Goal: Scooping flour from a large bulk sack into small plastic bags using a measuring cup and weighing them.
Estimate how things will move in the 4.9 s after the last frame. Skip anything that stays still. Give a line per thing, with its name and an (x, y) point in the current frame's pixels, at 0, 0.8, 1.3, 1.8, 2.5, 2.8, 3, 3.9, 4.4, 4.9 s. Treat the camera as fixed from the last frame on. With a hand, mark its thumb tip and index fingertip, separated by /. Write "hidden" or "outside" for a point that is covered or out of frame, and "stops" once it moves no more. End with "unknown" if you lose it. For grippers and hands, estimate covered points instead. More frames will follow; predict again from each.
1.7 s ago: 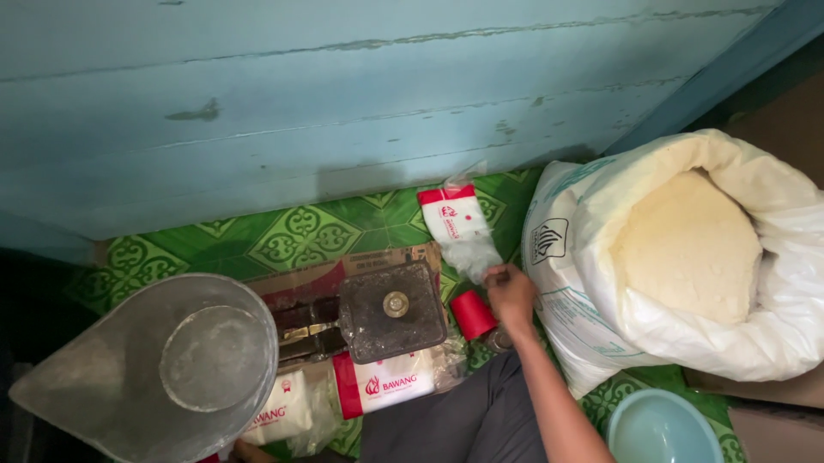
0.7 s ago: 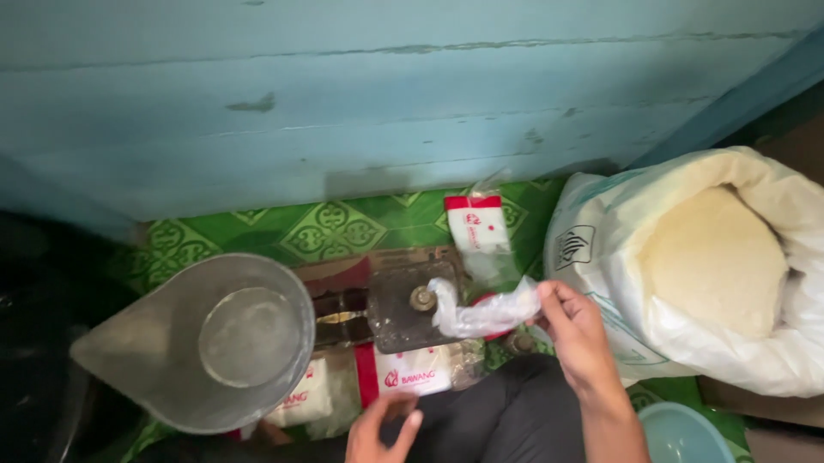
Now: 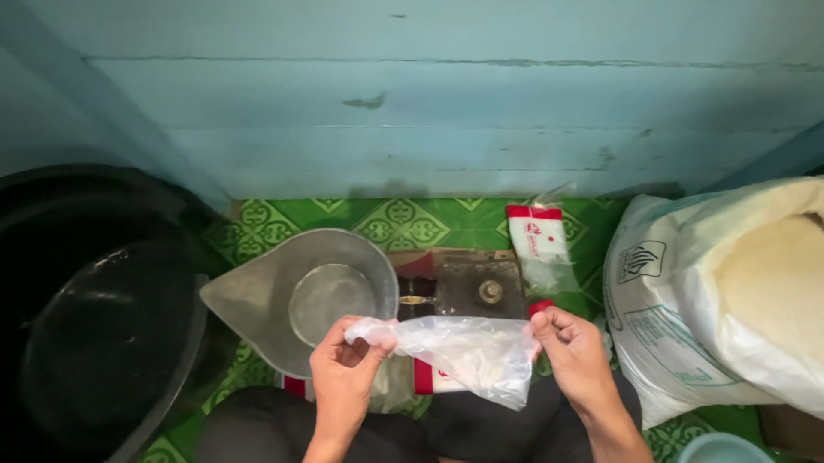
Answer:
small clear plastic bag: (461, 352) (441, 336) (466, 323) (460, 356) (461, 313) (470, 319) (458, 355) (442, 424) (437, 423) (444, 414)
red plastic measuring cup: (541, 310) (541, 310) (541, 310) (541, 310) (541, 310) (541, 310) (541, 310) (558, 305) (555, 315) (570, 326)
left hand: (393, 347)/(382, 328) (380, 354)/(363, 311) (386, 361)/(386, 337) (482, 336)/(443, 298) (422, 343)/(448, 329) (430, 340)/(447, 306) (426, 370)/(441, 334) (420, 440)/(430, 415) (415, 435)/(423, 411) (422, 425)/(431, 402)
right hand: (534, 322)/(527, 335) (512, 307)/(502, 297) (533, 276)/(523, 266) (464, 327)/(453, 298) (485, 327)/(484, 308) (490, 336)/(491, 320) (533, 304)/(529, 293) (568, 318)/(574, 281) (601, 318)/(564, 298) (622, 324)/(567, 292)

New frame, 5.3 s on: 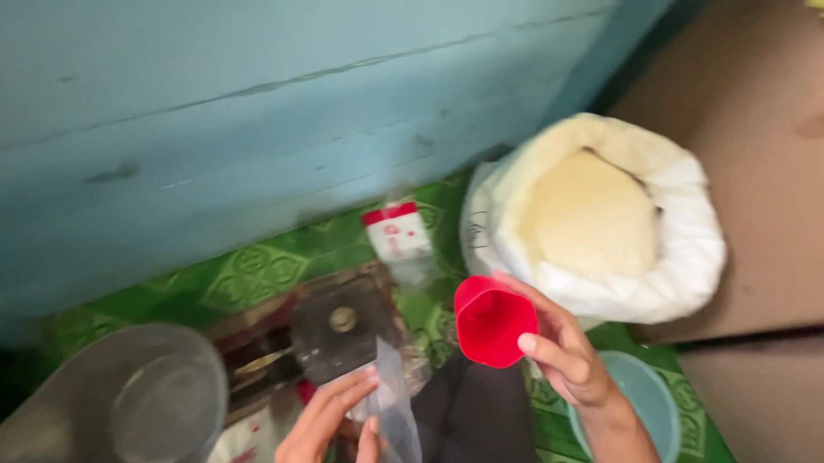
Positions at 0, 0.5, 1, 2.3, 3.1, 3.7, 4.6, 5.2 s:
small clear plastic bag: (389, 405) hidden (767, 173) outside (463, 275) (398, 424) (470, 370) (470, 370)
red plastic measuring cup: (496, 322) (688, 250) (680, 210) (681, 190) (505, 286) (422, 333) (444, 330) (444, 330)
left hand: (368, 425)/(376, 389) (594, 231)/(623, 181) (561, 222)/(581, 204) (625, 139)/(645, 99) (399, 294)/(412, 260) (373, 433)/(388, 413) (520, 249)/(489, 245) (528, 232)/(504, 232)
right hand: (525, 345)/(500, 278) (698, 271)/(719, 226) (643, 238)/(689, 191) (661, 204)/(701, 176) (525, 292)/(512, 264) (435, 332)/(433, 321) (590, 358)/(584, 344) (686, 305)/(663, 294)

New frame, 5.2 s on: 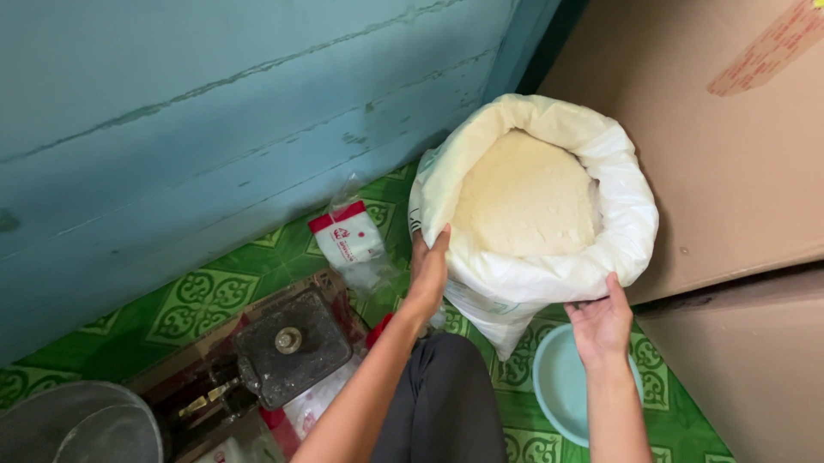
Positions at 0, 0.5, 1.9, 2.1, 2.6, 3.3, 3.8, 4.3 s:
small clear plastic bag: (328, 396) (328, 396) (328, 396) (328, 396) (328, 396) (328, 396) (328, 396) (279, 424)
large white sack of flour: (530, 212) (530, 218) (503, 237) (500, 238) (509, 240) (500, 241) (505, 231) (505, 231)
left hand: (450, 224)/(433, 225) (457, 251)/(451, 243) (427, 268)/(431, 271) (420, 264)/(429, 259) (426, 290)/(426, 283) (431, 322)/(428, 287) (330, 450)/(328, 433) (379, 362)/(357, 386)
right hand: (620, 271)/(601, 262) (612, 272)/(597, 259) (599, 305)/(579, 290) (587, 314)/(578, 294) (621, 312)/(584, 295) (553, 342)/(583, 309) (449, 387)/(445, 369) (409, 320)/(398, 304)

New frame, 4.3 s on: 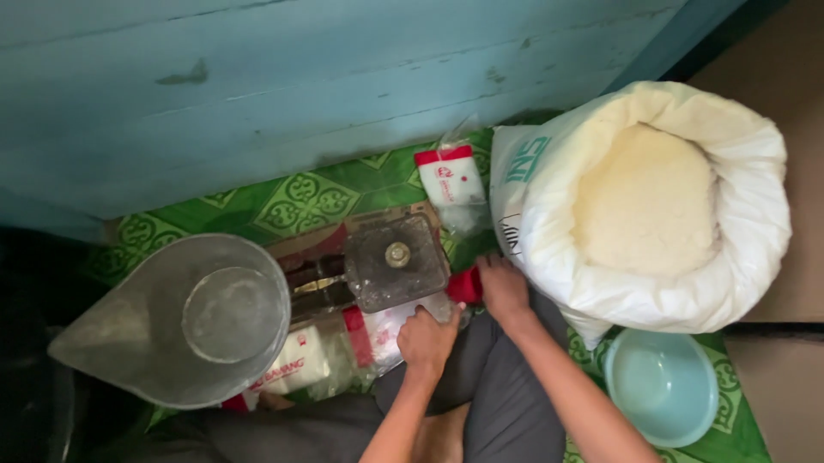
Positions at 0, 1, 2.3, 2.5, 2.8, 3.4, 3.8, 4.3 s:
small clear plastic bag: (409, 324) (461, 352) (623, 275) (656, 272) (685, 216) (777, 185) (712, 182) (710, 164)
red plastic measuring cup: (465, 286) (537, 348) (699, 363) (760, 341) (777, 301) outside outside (791, 196)
left hand: (459, 309)/(428, 325) (459, 371)/(446, 368) (568, 266)/(597, 274) (609, 253)/(636, 259) (663, 214)/(681, 176) (761, 179)/(797, 142) (688, 174)/(711, 142) (676, 147)/(690, 109)
right hand: (489, 280)/(482, 262) (561, 342)/(554, 337) (672, 367)/(649, 298) (742, 347)/(698, 282) (746, 319)/(723, 245) outside (791, 277)/(781, 186) outside/(780, 156)

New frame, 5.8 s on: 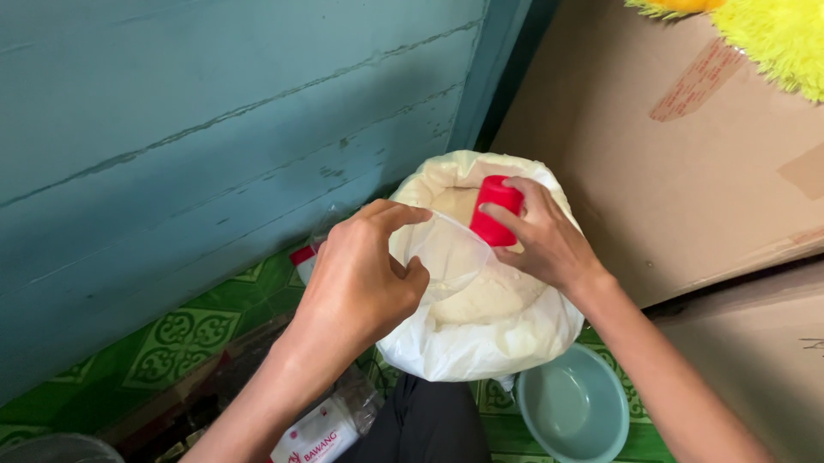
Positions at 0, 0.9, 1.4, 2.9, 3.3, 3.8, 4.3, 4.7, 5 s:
small clear plastic bag: (445, 256) (446, 259) (441, 259) (439, 262) (438, 265) (437, 260) (460, 243) (476, 232) (485, 244)
red plastic measuring cup: (497, 211) (530, 208) (517, 211) (507, 223) (518, 213) (504, 231) (522, 221) (569, 186) (545, 172)
left hand: (409, 270)/(423, 217) (408, 276)/(423, 221) (403, 279)/(417, 223) (403, 282)/(416, 226) (401, 286)/(413, 225) (397, 279)/(411, 234) (432, 253)/(439, 209) (453, 234)/(453, 193) (472, 225)/(462, 211)
right hand: (499, 246)/(490, 206) (520, 241)/(541, 178) (510, 246)/(519, 189) (496, 252)/(509, 200) (503, 241)/(519, 194) (489, 250)/(505, 215) (535, 209)/(539, 200) (594, 164)/(590, 165) (557, 144)/(575, 147)

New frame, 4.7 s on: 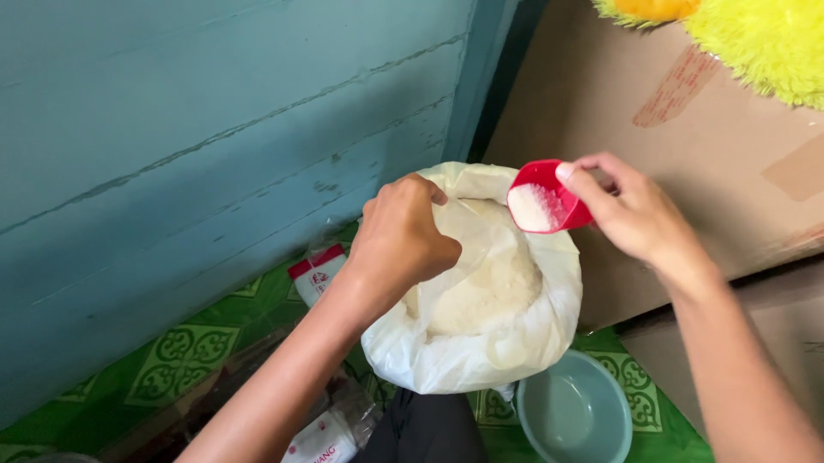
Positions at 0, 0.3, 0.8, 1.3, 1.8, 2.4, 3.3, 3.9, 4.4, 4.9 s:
small clear plastic bag: (457, 244) (465, 256) (456, 266) (454, 272) (447, 297) (451, 304) (448, 253) (420, 257) stops
red plastic measuring cup: (548, 197) (520, 185) (508, 198) (501, 197) (495, 208) (497, 203) (550, 202) (495, 245) (496, 224) (483, 259)
left hand: (434, 247)/(434, 207) (451, 237)/(442, 224) (468, 233)/(455, 222) (479, 232)/(472, 221) (477, 255)/(456, 240) (477, 253)/(454, 238) (438, 266)/(432, 214) (404, 282)/(401, 223) stops
right hand: (569, 175)/(569, 176) (527, 159)/(549, 160) (493, 181)/(544, 174) (480, 189)/(540, 165) (477, 202)/(543, 182) (473, 196)/(551, 185) (566, 174)/(572, 184) (476, 267)/(496, 226) (488, 257)/(495, 209) (472, 278)/(482, 246)

